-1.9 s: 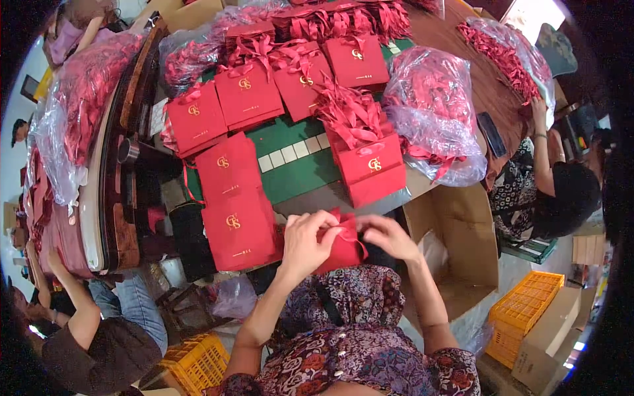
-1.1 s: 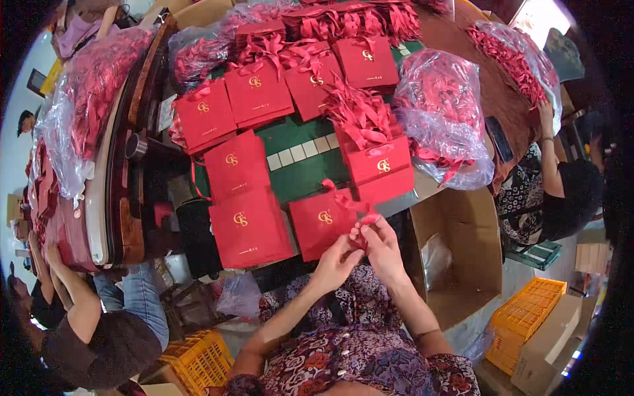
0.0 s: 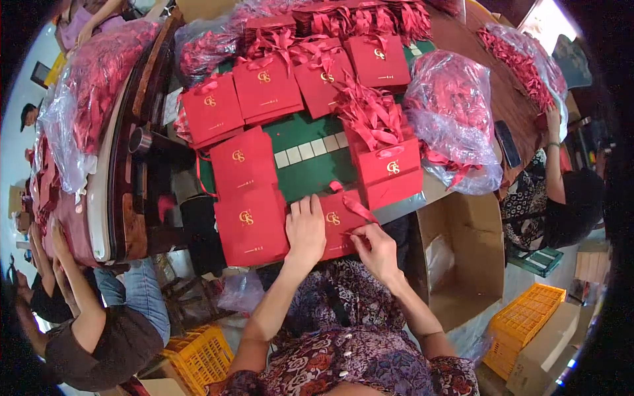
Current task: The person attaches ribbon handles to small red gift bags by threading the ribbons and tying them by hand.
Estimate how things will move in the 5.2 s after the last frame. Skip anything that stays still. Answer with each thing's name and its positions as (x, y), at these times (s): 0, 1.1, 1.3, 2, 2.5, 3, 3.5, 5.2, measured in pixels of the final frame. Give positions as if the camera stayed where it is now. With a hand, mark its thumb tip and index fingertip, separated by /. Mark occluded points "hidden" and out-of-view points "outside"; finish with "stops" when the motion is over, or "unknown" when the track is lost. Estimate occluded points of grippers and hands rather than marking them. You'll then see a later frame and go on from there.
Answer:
red gift bag with gold logo: (331, 224) (342, 245) (343, 245) (343, 242) (340, 245) (341, 252) (344, 254) (351, 245)
red satin ribbon: (357, 207) (363, 220) (364, 221) (362, 219) (355, 211) (349, 250) (341, 234) (377, 225)
left hand: (314, 220)/(313, 197) (326, 229)/(328, 225) (328, 230)/(330, 226) (330, 235)/(334, 228) (332, 240)/(332, 231) (339, 249)/(338, 245) (340, 235)/(331, 229) (347, 252)/(340, 217)
right hand: (355, 237)/(359, 233) (337, 239)/(343, 235) (336, 240)/(343, 236) (334, 239)/(340, 236) (347, 232)/(348, 225) (344, 241)/(340, 239) (342, 217)/(340, 220) (388, 210)/(383, 210)

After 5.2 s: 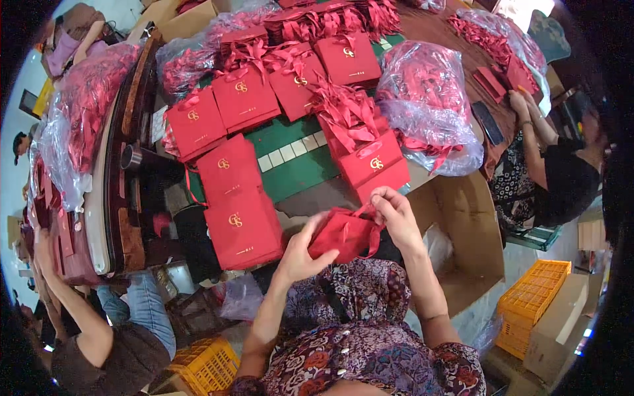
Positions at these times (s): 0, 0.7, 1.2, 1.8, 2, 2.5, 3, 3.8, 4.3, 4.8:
red gift bag with gold logo: (339, 238) (322, 247) (319, 226) (323, 220) (325, 220) (326, 219) (326, 223) (330, 228) stops
red satin ribbon: (363, 216) (330, 193) (292, 187) (298, 186) (299, 185) (295, 187) (300, 188) (310, 198) (313, 203) (320, 205)
red satin ribbon: hidden hidden hidden hidden hidden (441, 157) (437, 163) (386, 217) (386, 217) (349, 224)
stack of red gift bags with ribbon handles: (368, 157) (368, 157) (368, 157) (363, 141) (359, 127) (359, 137) stops
left hand: (335, 245)/(325, 211) (313, 255)/(303, 235) (343, 253)/(328, 222) (330, 234)/(324, 211) (331, 231)/(325, 208) (323, 221)/(317, 199) (327, 217)/(320, 194) (329, 216)/(329, 204) (334, 221)/(334, 212) (343, 226)/(340, 224)
right hand: (371, 199)/(367, 200) (363, 202)/(372, 187) (343, 211)/(337, 206) (359, 183)/(377, 160) (353, 169)/(371, 145) (424, 183)/(423, 174) (426, 181)/(426, 176) (342, 214)/(346, 210) (342, 215)/(347, 210) (350, 217)/(349, 213)

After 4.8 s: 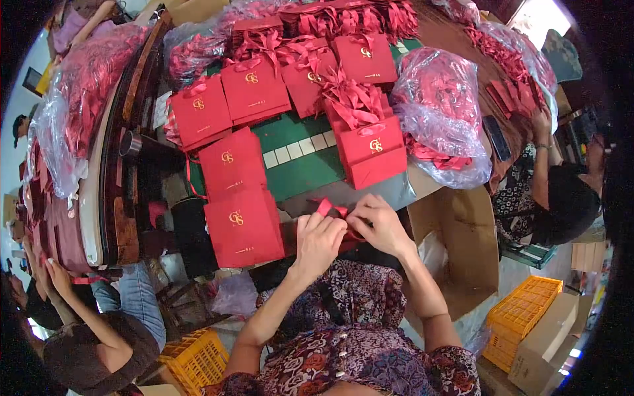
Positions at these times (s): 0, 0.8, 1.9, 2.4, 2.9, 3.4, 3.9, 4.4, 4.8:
red gift bag with gold logo: (332, 236) (328, 228) (325, 219) (323, 218) (324, 219) (329, 223) (332, 225) (334, 224) (332, 234)
red satin ribbon: (323, 207) (319, 195) (312, 179) (311, 179) (314, 179) (322, 180) (324, 185) (325, 186) (331, 197)
red satin ribbon: (353, 230) (364, 228) (353, 210) (347, 209) (342, 202) (358, 202) (362, 208) (364, 210) (343, 231)
left hand: (346, 231)/(343, 228) (334, 218)/(330, 214) (333, 213)/(331, 201) (330, 235)/(331, 228) (321, 230)/(306, 208) (316, 219)/(305, 196) (314, 219)/(313, 207) (320, 218)/(316, 210) (326, 225)/(325, 222)
right hand: (353, 222)/(352, 218) (382, 192)/(376, 190) (359, 233)/(358, 219) (347, 236)/(348, 219) (338, 219)/(342, 216) (328, 214)/(332, 211) (325, 217)/(331, 215) (329, 219)/(327, 213) (334, 216)/(335, 214)

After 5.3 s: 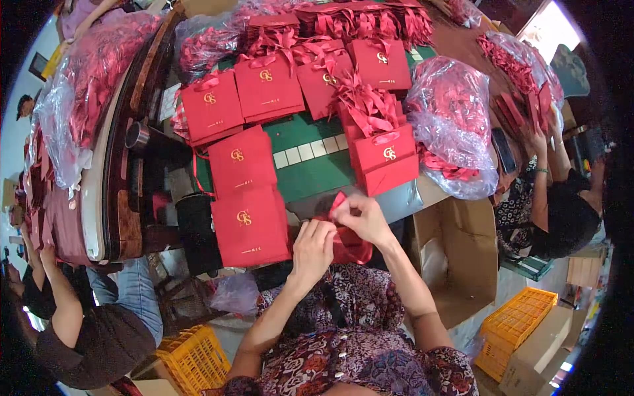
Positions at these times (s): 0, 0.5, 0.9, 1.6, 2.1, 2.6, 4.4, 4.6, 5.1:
red gift bag with gold logo: (342, 243) (343, 245) (341, 248) (345, 241) (344, 235) (355, 256) (388, 172) stops
red gift bag with gold logo: (250, 228) (250, 228) (250, 228) (250, 228) (250, 228) (250, 228) (249, 228) (255, 225) (318, 217)
red satin ribbon: (338, 202) (345, 209) (343, 207) (343, 205) (353, 207) (367, 208) hidden hidden hidden
red satin ribbon: (357, 253) (354, 257) (350, 256) (353, 254) (356, 238) (380, 216) hidden hidden hidden
red satin ribbon: hidden hidden hidden hidden hidden hidden (420, 187) (381, 210) (404, 202)
left hand: (332, 232)/(332, 230) (336, 218)/(333, 216) (336, 215)/(332, 212) (341, 216)/(338, 216) (332, 221)/(324, 204) (344, 255)/(337, 236) (295, 244)/(273, 212) (297, 244)/(288, 213) (355, 240)/(356, 212)
right hand: (337, 215)/(339, 215) (361, 192)/(359, 190) (352, 215)/(357, 210) (350, 213)/(353, 207) (367, 201)/(362, 202) (384, 183)/(380, 185) (401, 202)/(406, 200) (364, 225)/(359, 217) (368, 221)/(374, 220)

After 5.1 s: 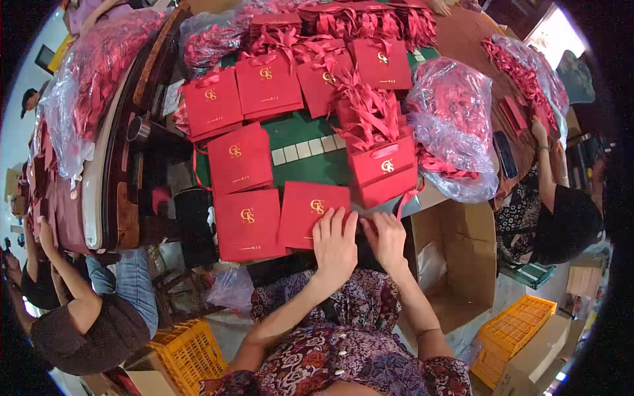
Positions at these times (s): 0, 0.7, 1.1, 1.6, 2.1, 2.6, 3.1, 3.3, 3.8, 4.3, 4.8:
red gift bag with gold logo: (314, 215) (321, 219) (321, 219) (328, 232) (329, 234) (331, 236) (329, 242) (328, 243) (328, 238) (330, 241) (335, 240)
red satin ribbon: (402, 203) (387, 208) (388, 204) (392, 205) (392, 204) (392, 205) (392, 205) (389, 206) (366, 223) (375, 215) (370, 214)
left hand: (350, 240)/(353, 211) (346, 226)/(349, 219) (336, 211)/(337, 204) (333, 219)/(330, 202) (334, 222)/(334, 215) (337, 225)/(338, 218) (342, 232)/(343, 231) (345, 236)/(346, 235) (335, 224)/(329, 221) (337, 222)/(332, 216) (337, 208)/(333, 199)
right hand: (365, 221)/(371, 220) (359, 235)/(363, 232) (349, 224)/(354, 220) (349, 219)/(353, 217) (348, 222)/(354, 221) (349, 224)/(353, 220) (352, 227)/(353, 225) (351, 228)/(353, 227) (386, 213)/(380, 213) (392, 212)/(385, 210) (393, 221)/(390, 221)

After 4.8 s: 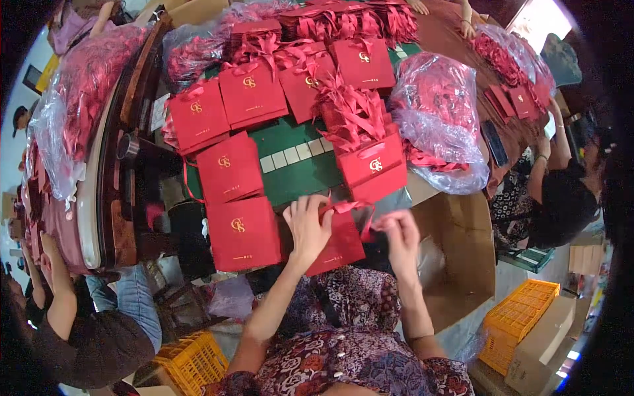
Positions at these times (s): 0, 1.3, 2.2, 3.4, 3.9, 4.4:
red gift bag with gold logo: (330, 243) (323, 242) (322, 244) (322, 248) (327, 246) (316, 221)
red satin ribbon: (363, 214) (359, 212) (357, 215) (332, 243) (332, 238) (324, 193)
left hand: (330, 210)/(325, 202) (313, 238)/(301, 213) (312, 231)/(313, 221) (320, 239)/(317, 237) (326, 237)/(319, 233) (298, 195)/(287, 197)
right hand: (386, 219)/(383, 220) (327, 233)/(327, 227) (322, 232)/(328, 229) (325, 232)/(329, 230) (325, 217)/(329, 216) (350, 202)/(351, 197)

